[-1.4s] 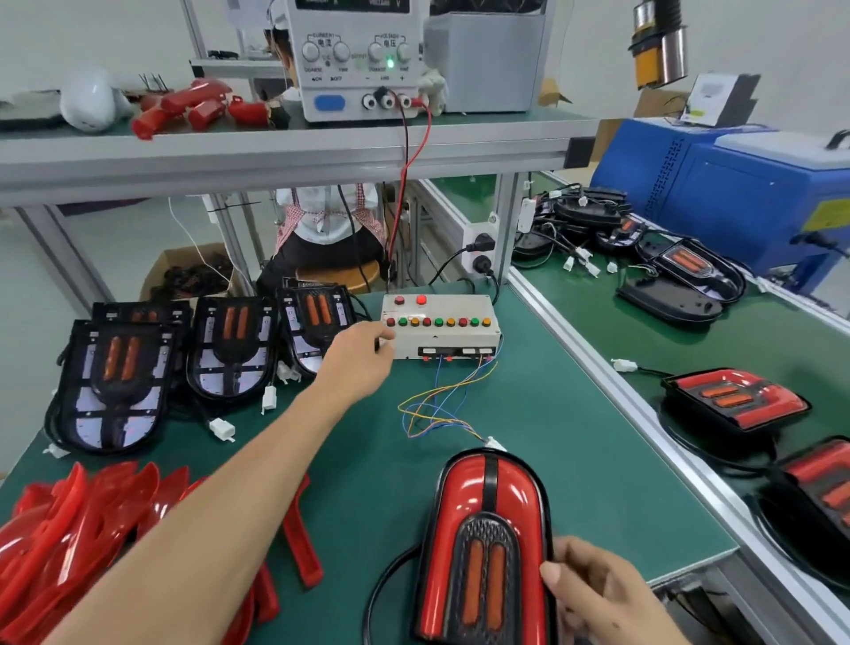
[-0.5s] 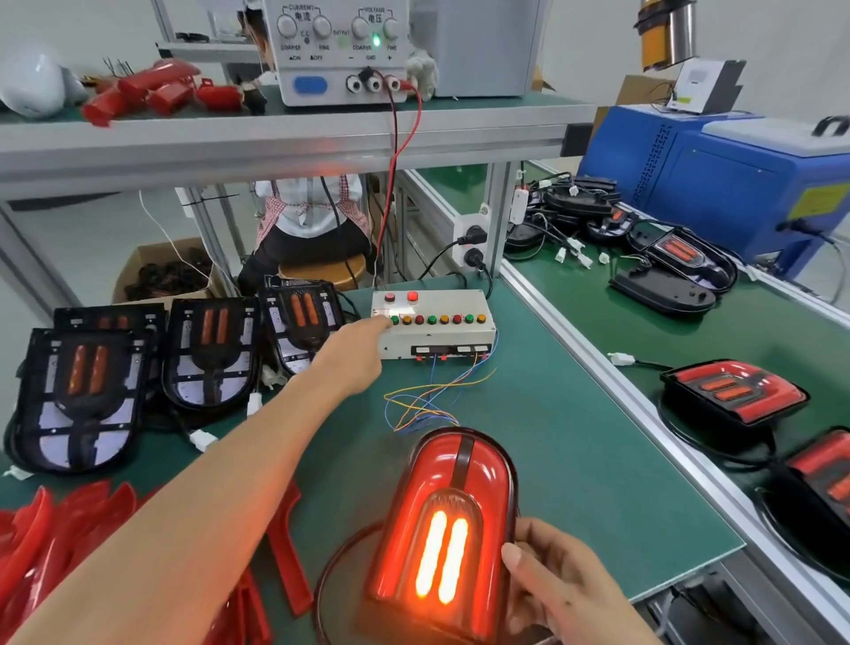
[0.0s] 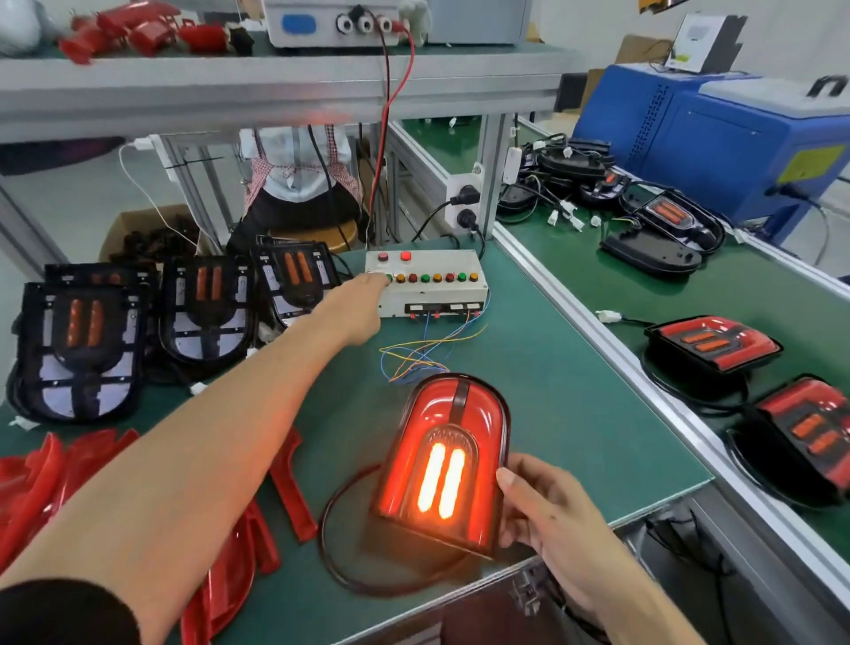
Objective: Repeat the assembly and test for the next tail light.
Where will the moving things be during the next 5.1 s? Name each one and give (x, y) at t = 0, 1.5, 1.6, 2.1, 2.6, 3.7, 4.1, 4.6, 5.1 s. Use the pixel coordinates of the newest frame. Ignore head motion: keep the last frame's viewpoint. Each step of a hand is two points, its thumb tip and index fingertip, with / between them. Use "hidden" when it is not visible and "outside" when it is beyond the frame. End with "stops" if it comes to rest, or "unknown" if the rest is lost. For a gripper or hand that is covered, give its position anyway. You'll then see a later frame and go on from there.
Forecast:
red and black tail light with cable: (445, 464) (443, 469) (443, 468) (443, 470) (443, 469) (443, 471) (438, 480) stops
coloured test wires with white connector: (418, 356) (418, 356) (418, 356) (418, 356) (418, 356) (430, 367) (535, 416) (435, 365) (435, 365)
left hand: (358, 311)/(380, 281) (375, 300)/(400, 274) (375, 298)/(401, 274) (389, 281)/(413, 264) (430, 293)/(462, 272) (446, 346)/(450, 354) (535, 417)/(539, 418) (477, 289)/(486, 293) (430, 303)/(465, 267)

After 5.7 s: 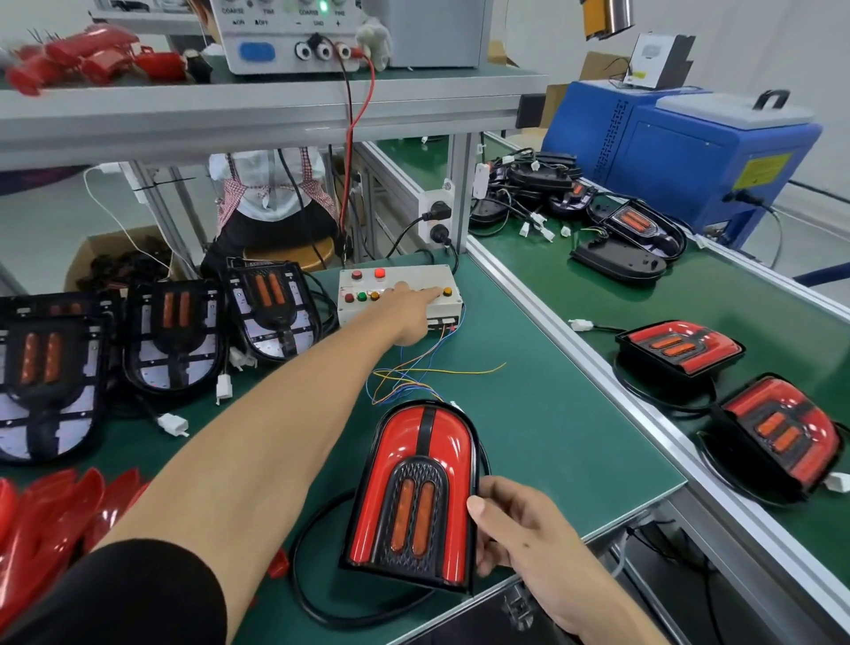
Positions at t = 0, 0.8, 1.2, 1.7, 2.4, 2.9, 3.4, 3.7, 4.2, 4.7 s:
coloured test wires with white connector: (412, 382) (439, 399) (448, 398) (455, 402) (449, 394) (451, 395) (452, 398) (452, 402) (453, 399) (418, 389)
left hand: (404, 318)/(438, 285) (448, 412)/(447, 408) (463, 418)/(460, 408) (461, 412)/(466, 407) (457, 405)/(458, 400) (458, 406)/(465, 400) (456, 412)/(456, 405) (452, 411)/(455, 408) (456, 402)/(459, 401) (451, 394)/(458, 376)
right hand: (465, 501)/(450, 507) (480, 424)/(486, 431) (451, 416)/(486, 435) (461, 427)/(476, 430) (468, 432)/(477, 428) (468, 434)/(477, 432) (468, 432)/(472, 430) (466, 431)/(468, 430) (466, 427)/(467, 429) (499, 435)/(496, 432)

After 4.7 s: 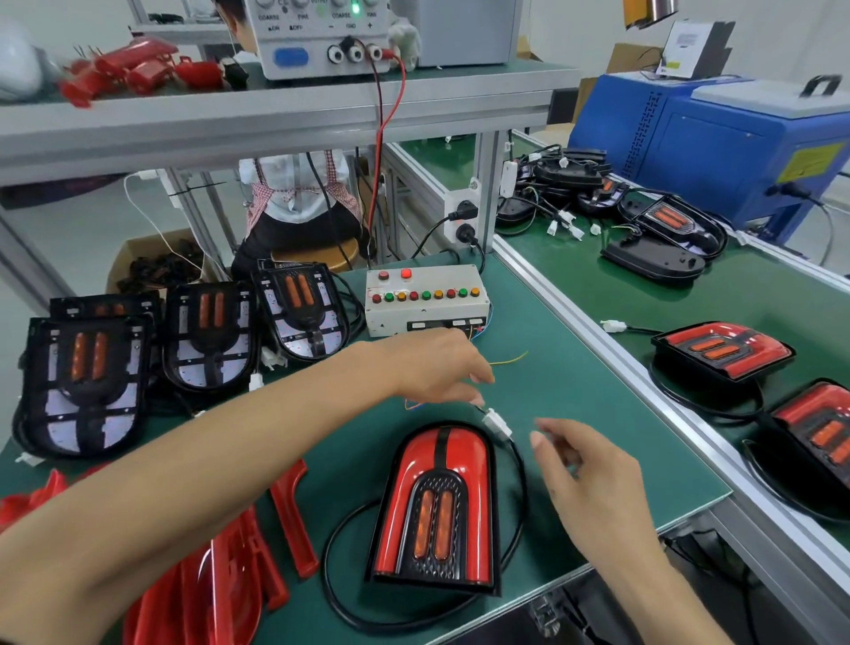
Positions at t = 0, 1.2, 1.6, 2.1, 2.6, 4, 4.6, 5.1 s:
coloured test wires with white connector: (458, 398) (458, 398) (458, 398) (476, 401) (478, 402) (500, 399) (487, 395) (488, 397)
left hand: (481, 396)/(487, 378) (448, 321)/(450, 320) (450, 317)/(454, 320) (484, 412)/(494, 397) (487, 417)/(495, 411) (509, 415)/(508, 412) (493, 409)/(501, 405) (490, 407)/(503, 399)
right hand: (531, 439)/(528, 437) (515, 486)/(500, 522) (513, 493)/(502, 521) (485, 426)/(500, 427) (490, 422)/(500, 433) (513, 431)/(521, 437) (505, 432)/(508, 433) (507, 433)/(509, 433)

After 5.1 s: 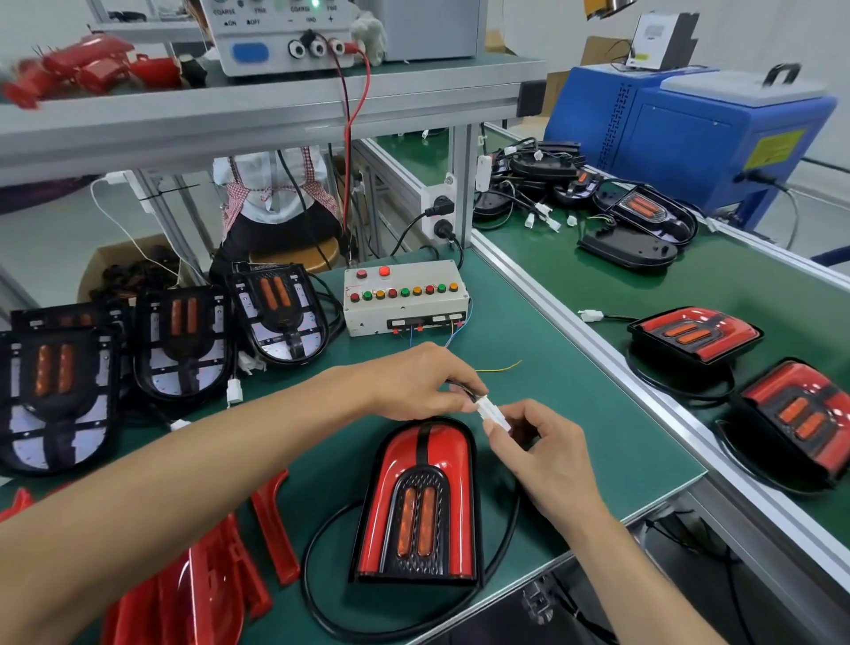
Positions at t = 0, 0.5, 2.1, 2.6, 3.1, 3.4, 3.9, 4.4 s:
red and black tail light with cable: (420, 503) (419, 504) (414, 511) (414, 510) (414, 510) (414, 510) (413, 510) (462, 485)
coloured test wires with white connector: (465, 391) (462, 403) hidden (448, 401) (453, 378) stops
right hand: (488, 426)/(490, 426) (484, 433)/(483, 434) (483, 429)/(476, 421) (493, 438)/(494, 408) (474, 463)/(473, 502) (483, 466)/(478, 508) (466, 484)/(465, 526) (514, 496)/(487, 503)

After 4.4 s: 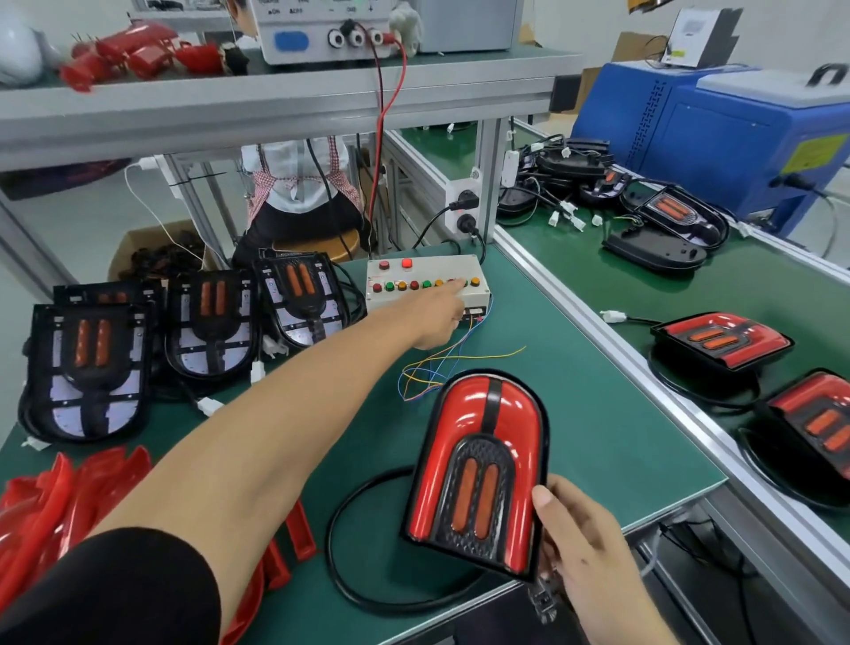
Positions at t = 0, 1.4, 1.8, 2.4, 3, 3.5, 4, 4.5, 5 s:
red and black tail light with cable: (479, 475) (544, 439) (544, 440) (544, 439) (544, 440) (545, 440) (549, 445) (473, 504) (470, 503)
coloured test wires with white connector: (428, 375) (428, 375) (428, 375) (428, 375) (428, 375) (428, 375) (428, 375) (428, 375) (524, 406)
left hand: (451, 316)/(453, 318) (456, 308)/(455, 314) (458, 311)/(454, 322) (458, 314)/(457, 322) (456, 314)/(454, 326) (459, 304)/(456, 314) (470, 372)/(471, 382) (506, 378)/(514, 375) (531, 429)/(529, 421)
right hand: (531, 489)/(503, 494) (595, 449)/(570, 460) (595, 452)/(569, 459) (594, 451)/(567, 459) (596, 452)/(567, 463) (598, 451)/(568, 458) (598, 456)/(570, 469) (518, 478)/(512, 510) (548, 447)/(548, 466)

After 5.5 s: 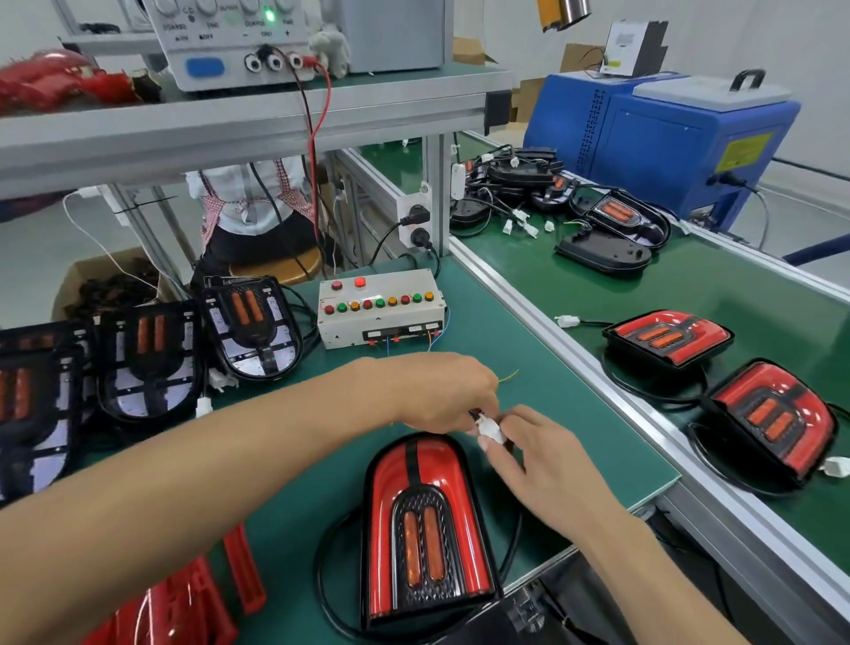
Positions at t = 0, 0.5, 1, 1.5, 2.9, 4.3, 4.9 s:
red and black tail light with cable: (425, 529) (426, 529) (426, 529) (425, 527) (508, 591) (817, 498) outside
coloured test wires with white connector: (473, 412) (477, 404) (451, 409) (412, 400) stops
left hand: (478, 426)/(482, 420) (478, 409)/(481, 411) (465, 406)/(478, 377) (368, 527)/(328, 572) (437, 552)/(450, 469) (736, 474)/(716, 462) (842, 516)/(840, 490)
right hand: (483, 438)/(505, 458) (494, 437)/(510, 465) (516, 454)/(523, 467) (530, 533)/(550, 538) (504, 486)/(479, 468) outside/(800, 488) outside

